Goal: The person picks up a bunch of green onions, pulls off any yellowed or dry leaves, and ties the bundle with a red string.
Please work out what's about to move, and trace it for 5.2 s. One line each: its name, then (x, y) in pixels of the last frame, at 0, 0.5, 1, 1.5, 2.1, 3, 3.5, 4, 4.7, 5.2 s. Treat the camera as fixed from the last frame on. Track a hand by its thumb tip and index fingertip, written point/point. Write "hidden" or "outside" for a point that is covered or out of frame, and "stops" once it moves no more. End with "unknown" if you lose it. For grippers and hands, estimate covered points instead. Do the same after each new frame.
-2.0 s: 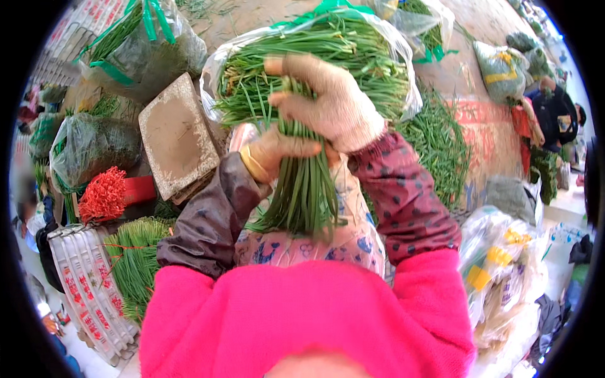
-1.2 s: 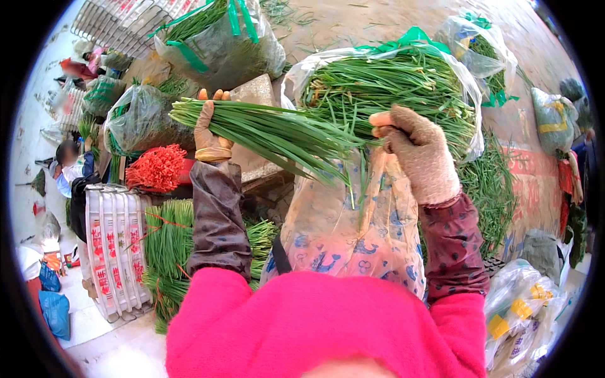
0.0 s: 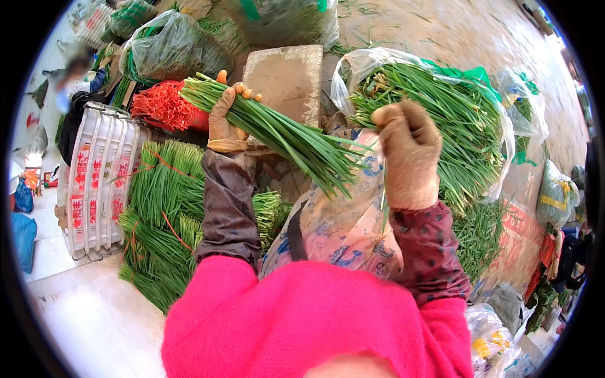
slim bunch of trimmed green onions: (272, 129) (261, 127) (265, 135) (262, 136) (278, 141) (313, 197) (313, 191) (308, 182) (306, 179) (305, 165)
red string: hidden hidden hidden hidden hidden hidden (174, 120) (217, 113) (278, 107) (268, 96)
left hand: (226, 94)/(223, 72) (232, 97)/(226, 77) (234, 97)/(226, 82) (246, 101)/(234, 88) (245, 114)/(243, 108) (176, 122)/(171, 125) (185, 127)/(187, 130) (257, 222)/(254, 220) (268, 72)/(264, 72) (232, 102)/(227, 86)
right hand: (384, 115)/(378, 122) (314, 155)/(327, 157) (326, 155)/(334, 154) (357, 106)/(351, 94) (306, 169)/(295, 138) (322, 204)/(316, 183) (320, 200)/(317, 178) (316, 193)/(317, 173) (315, 188)/(317, 166) (318, 174)/(312, 147)

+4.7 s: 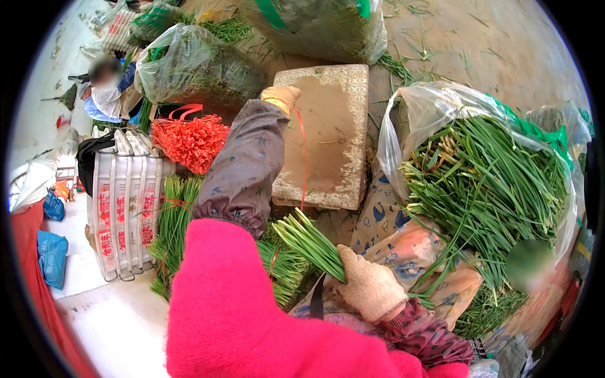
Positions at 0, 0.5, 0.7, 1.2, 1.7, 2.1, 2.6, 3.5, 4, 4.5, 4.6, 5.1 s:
slim bunch of trimmed green onions: (333, 262) (332, 250) (332, 179) (319, 128) (337, 131) (336, 147) stops
red string: (305, 156) (364, 213) stops
thick bunch of leafy green onions: hidden hidden hidden hidden hidden hidden (487, 268) (497, 257) (503, 236) (498, 251) (496, 258) (508, 282)
left hand: (295, 100)/(290, 98) (253, 140)/(246, 118) (270, 184)/(257, 171) (301, 192)/(273, 179) (273, 183)/(265, 182) (278, 170)/(267, 149) (464, 263)/(506, 251) (483, 240)/(501, 234) (501, 232)/(503, 218) (477, 244)/(506, 240) (478, 247)/(513, 257) (494, 233)/(502, 226)
right hand: (339, 283)/(346, 252) (343, 275)/(341, 239) (328, 184)/(327, 172) (312, 131)/(295, 120) (284, 154)/(282, 135) (434, 310)/(442, 298) (464, 269)/(470, 262) (472, 279)/(487, 267) (481, 286)/(493, 271) (478, 260)/(489, 253) (462, 268)/(476, 254) (496, 295)/(521, 286)

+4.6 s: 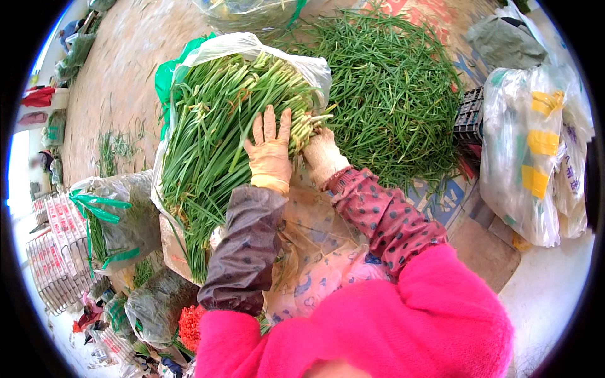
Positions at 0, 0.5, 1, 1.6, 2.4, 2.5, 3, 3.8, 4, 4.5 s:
thick bunch of leafy green onions: (276, 142) (256, 160) (237, 152) (232, 161) (211, 191) (189, 207) (412, 29) (326, 138) (284, 228) (218, 253)
left hand: (276, 154)/(287, 109) (246, 150)/(244, 137) (213, 144)/(230, 123) (230, 144)/(238, 121) (317, 152)/(310, 135) (319, 148)/(311, 129) (317, 132)/(301, 95) (333, 183)/(402, 117) (181, 173)/(242, 113) (175, 250)/(170, 207)
right hand: (310, 163)/(302, 141) (264, 180)/(257, 142) (302, 158)/(313, 131) (220, 174)/(223, 127) (226, 144)/(226, 116) (211, 157)/(206, 127) unknown

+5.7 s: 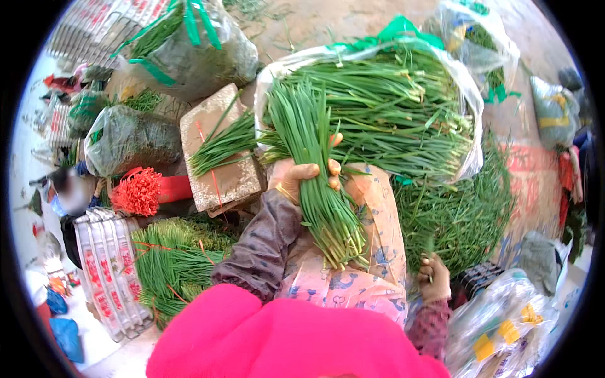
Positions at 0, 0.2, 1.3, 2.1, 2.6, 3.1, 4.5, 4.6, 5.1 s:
thick bunch of leafy green onions: (317, 175) (313, 178) (305, 171) (377, 98) (354, 84) (425, 35) (421, 290) (434, 276) (432, 217)
left hand: (315, 170)/(335, 141) (322, 181)/(340, 147) (318, 193)/(339, 154) (348, 78)/(359, 76) (353, 155)/(299, 104) (332, 189)/(290, 134) (434, 271)/(442, 283) (436, 270)/(442, 275) (394, 254)/(408, 242)
right hand: (428, 262)/(430, 255) (453, 255)/(456, 239) (363, 231)/(369, 199) (334, 148)/(344, 87) (362, 65)/(356, 48) outside (379, 307)/(388, 300) (367, 314)/(371, 308) (417, 241)/(413, 227)

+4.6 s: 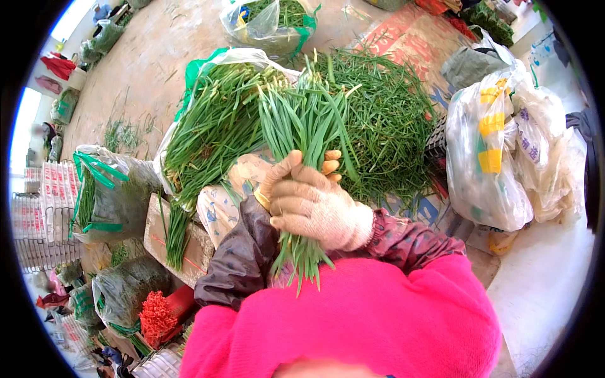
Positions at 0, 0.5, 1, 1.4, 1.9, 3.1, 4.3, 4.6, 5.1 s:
thick bunch of leafy green onions: (304, 161) (283, 137) (276, 178) (266, 188) (278, 197) (297, 188) (283, 190) (275, 190) (280, 194)
left hand: (297, 156)/(327, 155) (291, 183)/(293, 168) (276, 225)/(279, 203) (266, 234)/(269, 210) (272, 237)/(268, 210) (268, 221)/(281, 182) (240, 219)/(267, 190) (236, 219)/(256, 185) (258, 227)/(254, 201)
right hand: (300, 233)/(280, 222) (299, 160)/(291, 157) (359, 118)/(348, 120) (354, 125)/(347, 113) (366, 122)/(361, 123) (342, 155)/(346, 148) (314, 163)/(311, 155) (352, 133)/(352, 130) (340, 102)/(334, 102)

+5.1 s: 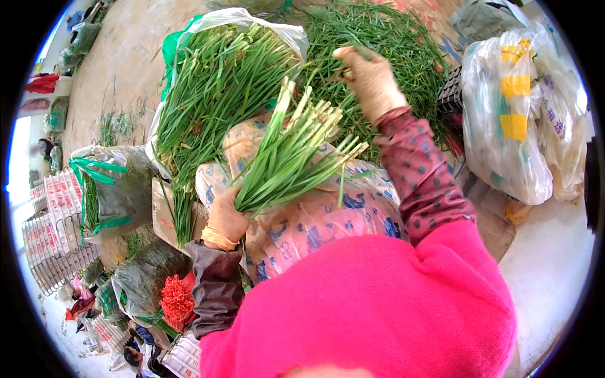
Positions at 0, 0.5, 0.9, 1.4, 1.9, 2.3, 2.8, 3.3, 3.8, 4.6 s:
thick bunch of leafy green onions: (281, 165) (280, 159) (276, 155) (278, 165) (269, 150) (256, 144) (271, 146) (272, 147) (265, 152) (264, 155)
left hand: (261, 205)/(253, 176) (264, 206)/(261, 175) (263, 216)/(265, 193) (261, 221)/(265, 196) (263, 201)/(261, 182) (265, 191)/(259, 171) (266, 193)/(261, 172) (268, 195)/(264, 175) (268, 195)/(260, 171) (265, 200)/(254, 175)
right hand: (340, 56)/(333, 57) (291, 108)/(280, 76) (323, 23)/(317, 32) (292, 125)/(266, 90) (301, 57)/(305, 52) (278, 170)/(288, 178) (285, 88)/(281, 57) (312, 58)/(307, 47) (293, 85)/(288, 95) (345, 72)/(345, 76)

